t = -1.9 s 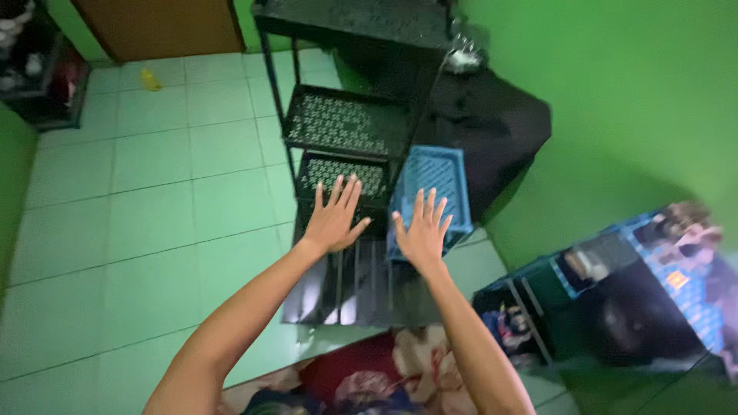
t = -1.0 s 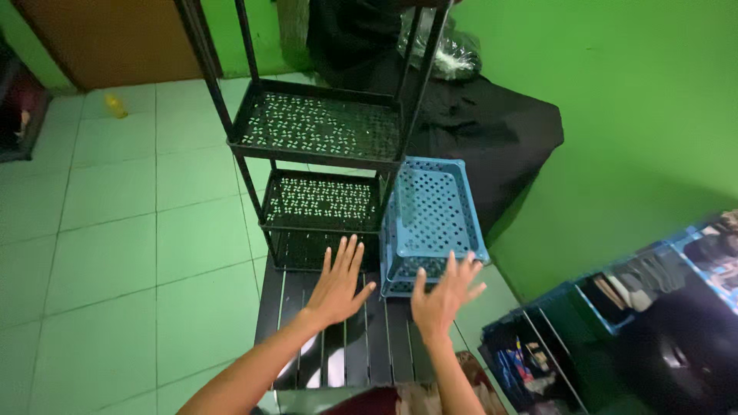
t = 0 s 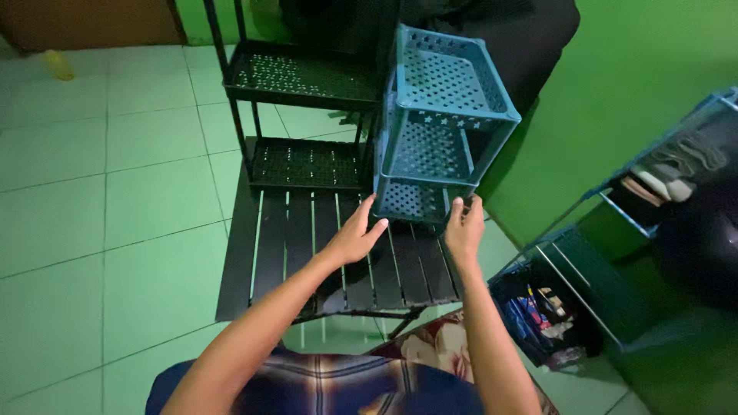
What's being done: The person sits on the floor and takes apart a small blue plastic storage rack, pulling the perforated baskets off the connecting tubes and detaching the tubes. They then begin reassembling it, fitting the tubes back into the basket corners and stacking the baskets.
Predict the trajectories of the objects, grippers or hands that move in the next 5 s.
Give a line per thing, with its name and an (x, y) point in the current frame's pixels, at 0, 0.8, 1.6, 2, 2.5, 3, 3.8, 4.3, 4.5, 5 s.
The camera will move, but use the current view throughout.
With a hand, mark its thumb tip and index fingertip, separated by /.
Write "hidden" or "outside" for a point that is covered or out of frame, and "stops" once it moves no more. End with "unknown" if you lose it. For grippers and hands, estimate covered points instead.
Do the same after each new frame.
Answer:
blue perforated basket: (450, 78) (430, 88) (443, 88) (441, 88) (446, 95) (431, 107) (396, 116) (389, 113) stops
blue two-tier basket rack: (424, 175) (402, 187) (416, 187) (416, 187) (413, 191) (411, 200) (378, 214) (370, 208) stops
blue plastic tube: (494, 153) (474, 163) (489, 161) (487, 162) (472, 181) (396, 195) (304, 177) (288, 152) (286, 148) (284, 147)
blue plastic tube: (392, 142) (367, 143) (383, 139) (381, 145) (370, 141) (331, 129) hidden hidden hidden hidden
left hand: (397, 213)/(382, 179) (372, 158)/(372, 138) (389, 147)/(391, 130) (399, 161)/(380, 133) (381, 166)/(370, 152) (372, 209)/(349, 173) (317, 206)/(318, 181) (299, 172)/(306, 144) (296, 160)/(300, 140) (299, 160)/(299, 138)
right hand: (459, 186)/(466, 181) (460, 164)/(461, 155) (477, 162)/(470, 166) (472, 166)/(476, 148) (442, 205)/(456, 193) (374, 233)/(400, 211) (495, 172)/(469, 165) (455, 143)/(458, 152) (451, 145)/(445, 126) (444, 129)/(435, 140)

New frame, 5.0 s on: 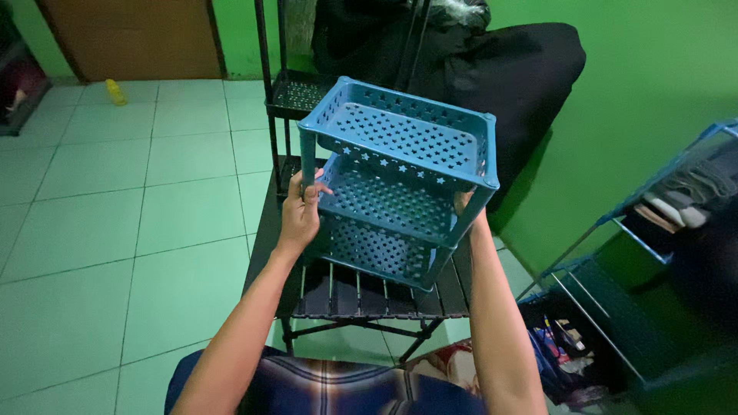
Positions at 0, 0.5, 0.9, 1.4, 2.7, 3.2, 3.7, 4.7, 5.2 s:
blue perforated basket: (401, 136) (400, 138) (401, 136) (469, 116) (600, 162) (609, 166) (603, 173) (575, 165) (390, 197)
blue two-tier basket rack: (381, 222) (377, 224) (375, 226) (378, 219) (434, 205) (426, 192) (432, 175) (445, 163) (445, 163)
blue plastic tube: (308, 160) (306, 160) (306, 162) (356, 129) (467, 144) (476, 145) (475, 154) (432, 161) (353, 169)
blue plastic tube: hidden hidden hidden (383, 106) (502, 149) (510, 150) (510, 157) (364, 201) (282, 226)
left hand: (320, 172)/(322, 153) (315, 175)/(317, 158) (317, 184)/(315, 159) (321, 217)/(317, 185) (442, 256)/(449, 233) (465, 231)/(459, 214) (469, 191)/(472, 178) (434, 214)/(418, 191) (271, 196)/(306, 191)
right hand: (456, 149)/(447, 159) (496, 212)/(472, 198) (467, 205)/(459, 204) (530, 214)/(517, 200) (627, 267)/(615, 255) (635, 271)/(622, 260) (634, 274)/(627, 260) (657, 284)/(645, 259) (502, 245)/(475, 249)

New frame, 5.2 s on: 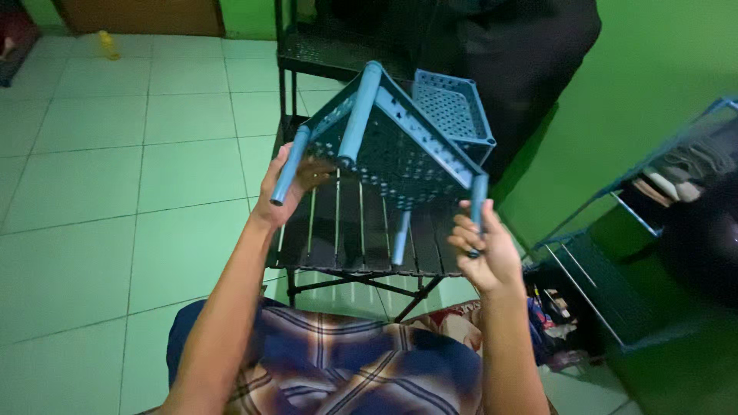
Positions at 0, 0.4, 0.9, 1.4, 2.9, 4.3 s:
blue perforated basket: (392, 150) (313, 155) (329, 154) (333, 146) (336, 163) (336, 170)
blue plastic tube: (359, 120) (351, 122) (398, 120) (388, 111) (378, 107) (376, 111)
blue plastic tube: (288, 171) (249, 175) (345, 193) (369, 174) (386, 183) (389, 188)
left hand: (280, 139)/(312, 139) (227, 144)/(240, 123) (303, 152)/(299, 147) (344, 150)/(306, 144) (345, 89)/(358, 82) (351, 99)/(352, 103)
right hand: (492, 201)/(466, 205) (394, 187)/(370, 199) (367, 184)/(363, 183) (396, 190)/(391, 173) (395, 104)/(402, 103) (368, 117)/(398, 124)

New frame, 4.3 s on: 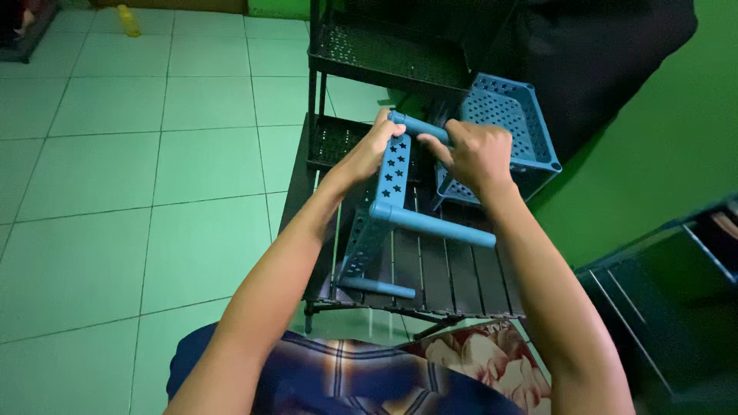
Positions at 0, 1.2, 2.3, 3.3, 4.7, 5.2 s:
left hand: (406, 119)/(404, 122) (408, 116)/(410, 117) (403, 117)/(391, 88) (409, 118)/(404, 127) (414, 118)/(413, 124) (412, 118)/(413, 123)
right hand: (422, 139)/(457, 148) (443, 124)/(450, 144) (436, 139)/(439, 123) (432, 141)/(440, 129) (432, 145)/(445, 126) (434, 137)/(445, 126)

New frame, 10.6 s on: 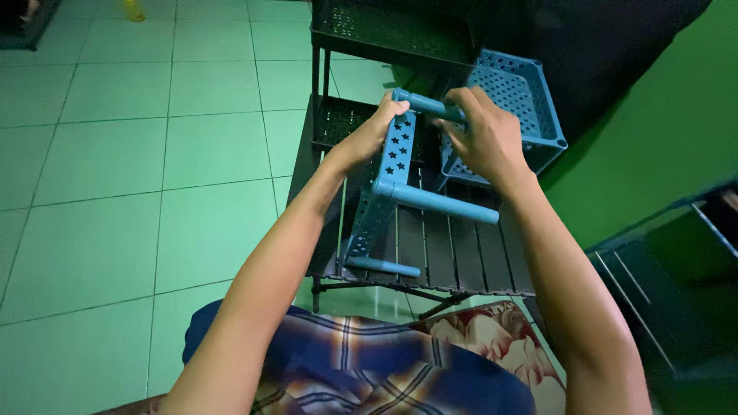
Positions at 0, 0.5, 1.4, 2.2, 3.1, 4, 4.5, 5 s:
blue perforated basket: (385, 180) (386, 179) (386, 187) (388, 170) (395, 157) (400, 150) stops
blue plastic tube: (436, 108) (436, 107) (495, 101) (510, 112) stops
blue plastic tube: (446, 205) (448, 205) (443, 219) (436, 177) (427, 156) (435, 152) stops
left hand: (412, 99)/(412, 103) (410, 101)/(411, 107) (405, 110)/(408, 114) (387, 68)/(393, 72) (394, 128)/(412, 132) (401, 123)/(418, 130) (396, 120)/(415, 129) (403, 125)/(418, 133)
right hand: (440, 123)/(451, 103) (439, 117)/(443, 95) (509, 106)/(507, 87) (443, 183)/(439, 181) (431, 141)/(451, 170) (448, 138)/(463, 168) (431, 135)/(452, 187) (428, 157)/(440, 167)

